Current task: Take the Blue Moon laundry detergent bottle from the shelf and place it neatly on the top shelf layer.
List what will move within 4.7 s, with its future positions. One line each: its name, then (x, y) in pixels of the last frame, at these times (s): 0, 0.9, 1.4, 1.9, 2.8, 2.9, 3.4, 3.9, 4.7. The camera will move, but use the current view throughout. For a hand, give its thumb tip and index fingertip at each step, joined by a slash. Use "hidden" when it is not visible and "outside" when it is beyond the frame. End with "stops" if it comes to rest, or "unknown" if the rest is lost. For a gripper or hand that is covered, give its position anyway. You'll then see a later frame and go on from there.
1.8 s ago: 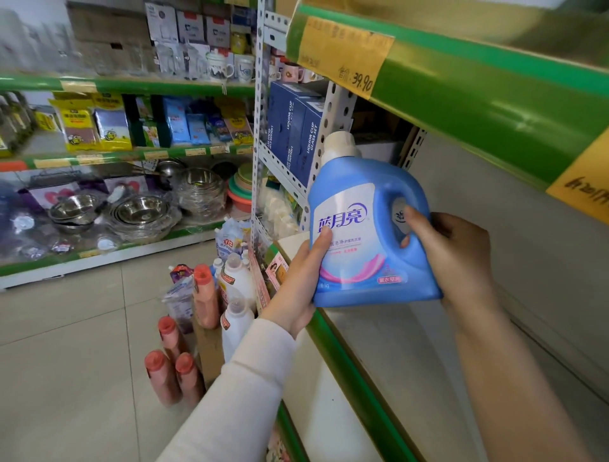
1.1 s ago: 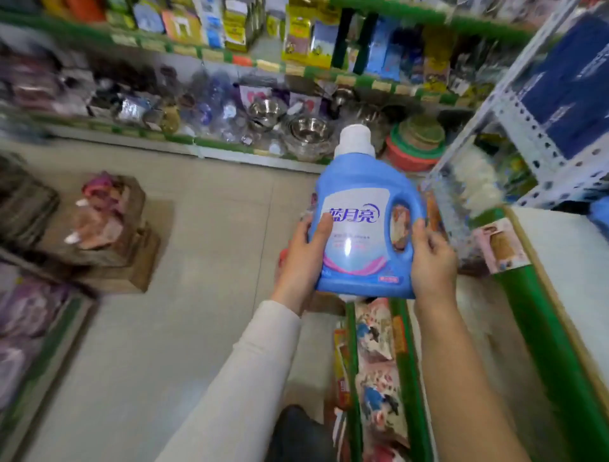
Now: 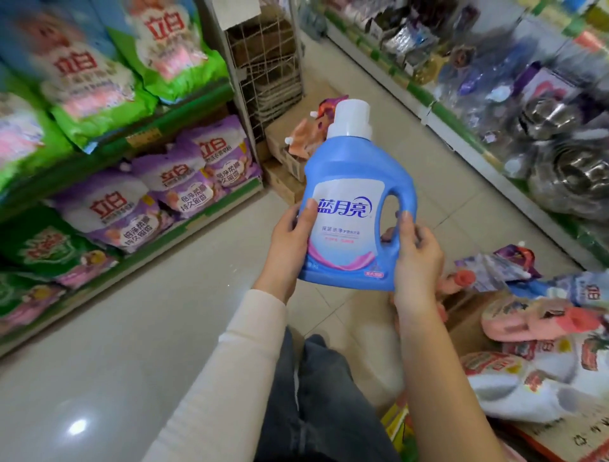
blue Blue Moon detergent bottle: (354, 208) (237, 55) outside outside hidden hidden hidden hidden hidden
left hand: (315, 201)/(324, 208) (201, 63)/(212, 67) outside outside unknown
right hand: (404, 214)/(393, 233) (284, 50)/(282, 70) outside outside unknown

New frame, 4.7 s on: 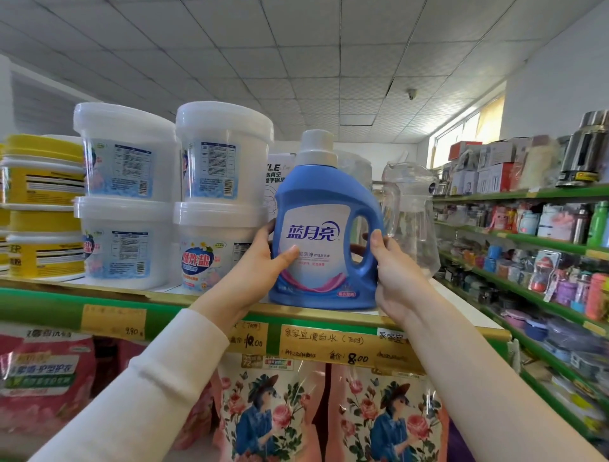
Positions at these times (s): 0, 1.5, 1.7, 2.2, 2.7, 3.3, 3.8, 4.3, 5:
blue Blue Moon detergent bottle: (324, 231) (274, 335) hidden hidden hidden hidden hidden hidden hidden
left hand: (297, 243)/(281, 217) (291, 430)/(290, 380) outside unknown
right hand: (369, 232)/(357, 235) outside/(435, 436) outside unknown

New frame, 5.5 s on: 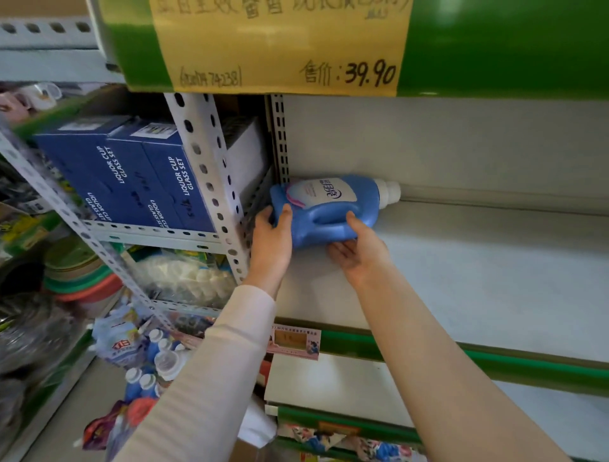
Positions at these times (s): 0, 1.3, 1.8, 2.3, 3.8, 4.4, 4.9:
blue Blue Moon detergent bottle: (327, 209) (345, 230) (304, 283) (220, 443) hidden hidden hidden
left hand: (286, 204)/(271, 205) (334, 212)/(339, 233) (270, 288)/(282, 295) outside unknown
right hand: (341, 212)/(337, 217) (401, 207)/(393, 223) (345, 242)/(351, 266) (262, 405)/(259, 395) unknown

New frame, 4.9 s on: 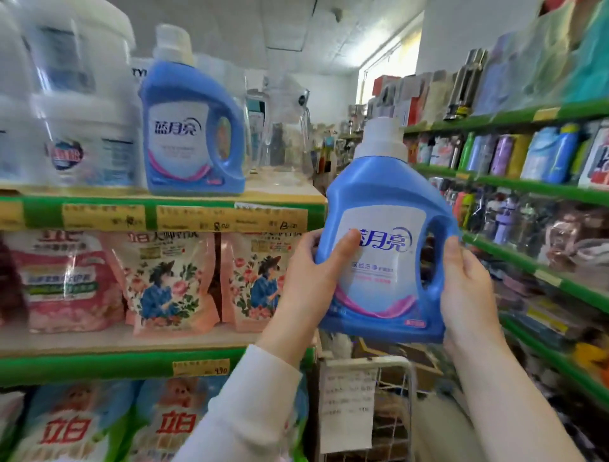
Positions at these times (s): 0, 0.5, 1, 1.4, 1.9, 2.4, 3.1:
blue Blue Moon detergent bottle: (386, 244) (350, 110) (306, 133) (295, 138) stops
left hand: (363, 230)/(347, 232) (327, 89)/(317, 103) (283, 115)/(281, 105) (274, 125)/(268, 110) (268, 131)/(261, 95) (268, 136)/(256, 97) (270, 142)/(255, 104)
right hand: (446, 233)/(423, 251) (409, 99)/(391, 111) (350, 120)/(340, 131) (338, 126)/(327, 134) (335, 127)/(324, 133) (333, 131)/(323, 136) (330, 131)/(322, 135)

